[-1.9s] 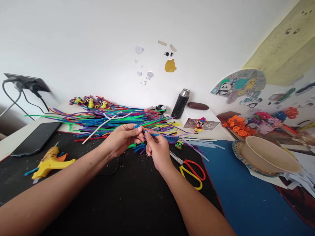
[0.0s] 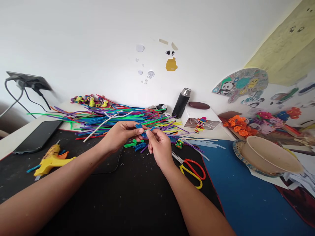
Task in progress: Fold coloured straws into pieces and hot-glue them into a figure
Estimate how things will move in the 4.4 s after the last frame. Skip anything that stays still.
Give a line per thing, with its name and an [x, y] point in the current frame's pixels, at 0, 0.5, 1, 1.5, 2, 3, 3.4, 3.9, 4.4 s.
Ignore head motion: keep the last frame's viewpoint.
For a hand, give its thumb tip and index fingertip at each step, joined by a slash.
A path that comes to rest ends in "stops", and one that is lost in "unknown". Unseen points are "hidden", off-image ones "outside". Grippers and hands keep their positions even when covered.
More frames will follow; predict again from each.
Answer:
folded blue pipe cleaner: [143, 128] [143, 130] [139, 134] [142, 134] [145, 133] stops
left hand: [148, 132]/[145, 132] [147, 136]/[144, 135] [143, 136]/[144, 133] [146, 130]/[137, 131] [147, 130]/[142, 133] [149, 131]/[146, 132] [145, 134]/[145, 137] [142, 132]/[138, 140] [144, 133]/[136, 142]
right hand: [147, 130]/[149, 139] [143, 133]/[145, 143] [139, 136]/[143, 146] [146, 130]/[144, 142] [148, 130]/[145, 140] [148, 129]/[148, 142] [150, 128]/[150, 142] [147, 132]/[145, 143] [148, 129]/[149, 144]

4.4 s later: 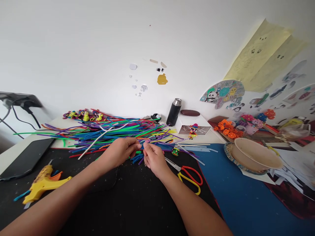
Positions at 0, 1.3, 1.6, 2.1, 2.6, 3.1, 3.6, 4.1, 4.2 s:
left hand: [141, 145]/[134, 154] [139, 147]/[134, 154] [142, 147]/[139, 150] [139, 149]/[140, 149] [133, 146]/[137, 149] [136, 145]/[135, 151] [138, 147]/[129, 156] [139, 148]/[140, 150] [138, 148]/[143, 149]

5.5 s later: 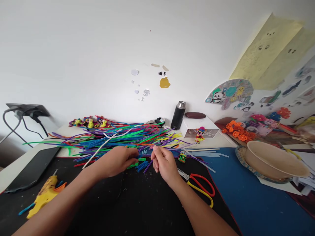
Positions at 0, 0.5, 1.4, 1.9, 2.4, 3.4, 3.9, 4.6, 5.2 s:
folded blue pipe cleaner: hidden [139, 177] [141, 190] stops
folded blue pipe cleaner: [142, 167] hidden hidden [142, 169] [141, 177] stops
folded green pipe cleaner: [132, 166] hidden hidden hidden [134, 167] [134, 180] stops
folded green pipe cleaner: [142, 159] [142, 159] [142, 159] [142, 159] [142, 159] [142, 160] [141, 167] stops
left hand: [137, 159]/[134, 163] [138, 182]/[138, 177] [137, 166]/[138, 167] [137, 166]/[135, 170] [129, 168]/[133, 166] [137, 160]/[136, 161] unknown
right hand: [154, 144]/[153, 159] [152, 147]/[150, 162] [152, 149]/[149, 164] [150, 150]/[147, 166] [150, 151]/[147, 166] [153, 146]/[152, 160] [151, 148]/[151, 161] [139, 162]/[141, 175] [135, 168]/[138, 180]

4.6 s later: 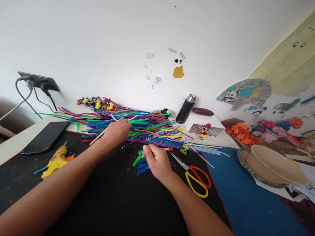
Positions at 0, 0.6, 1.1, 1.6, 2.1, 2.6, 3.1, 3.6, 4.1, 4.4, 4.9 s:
long green pipe cleaner: hidden hidden hidden hidden [136, 114] [140, 103] [127, 107] [109, 92] [153, 128] [162, 147] [160, 149]
left hand: [129, 128]/[127, 130] [133, 129]/[130, 133] [137, 119]/[137, 119] [136, 120]/[135, 121] [136, 115]/[136, 115] [144, 103]/[143, 104] [137, 92]/[134, 93] [115, 80]/[113, 76] [153, 129]/[153, 129] [160, 148]/[168, 149] [152, 144]/[159, 139]
right hand: [144, 146]/[144, 158] [140, 151]/[141, 163] [137, 153]/[144, 164] [132, 158]/[139, 165] [129, 161]/[136, 167] [130, 160]/[137, 167] [133, 154]/[137, 161] [131, 155]/[137, 163] [144, 142]/[143, 144] [147, 146]/[144, 144] [148, 144]/[144, 149]

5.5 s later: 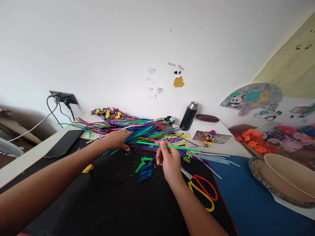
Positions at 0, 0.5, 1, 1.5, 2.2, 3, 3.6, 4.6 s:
long green pipe cleaner: [166, 146] [164, 147] [161, 149] [166, 145] [161, 142] [156, 145] [144, 156] [145, 153]
left hand: [128, 149]/[133, 133] [131, 127]/[133, 127] [131, 126]/[132, 126] [130, 129]/[129, 128] [156, 133]/[158, 137] [155, 133]/[152, 140] [152, 144]/[149, 145] [150, 135]/[145, 140]
right hand: [162, 139]/[156, 144] [159, 141]/[152, 147] [154, 143]/[148, 150] [165, 138]/[155, 146] [171, 135]/[160, 142] [163, 138]/[156, 145] [143, 152]/[144, 165] [149, 146]/[147, 158]

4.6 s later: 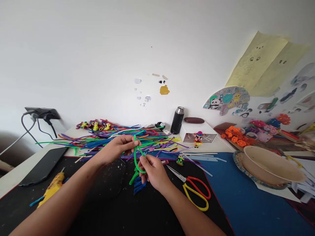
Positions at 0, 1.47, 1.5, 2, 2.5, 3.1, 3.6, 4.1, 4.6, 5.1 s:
long green pipe cleaner: [137, 162] [137, 158] [137, 157] [136, 150] stops
left hand: [140, 143]/[137, 149] [141, 142]/[134, 147] [140, 141]/[134, 145] [135, 135]/[131, 141] [138, 137]/[132, 142] [137, 137]/[132, 142] [136, 137]/[132, 142] [136, 136]/[132, 143] [136, 137]/[131, 143] [138, 139]/[132, 143]
right hand: [141, 154]/[140, 167] [141, 154]/[137, 165] [141, 154]/[136, 164] [140, 155]/[139, 165] [138, 163]/[139, 172] [136, 160]/[138, 165] [139, 158]/[141, 166] stops

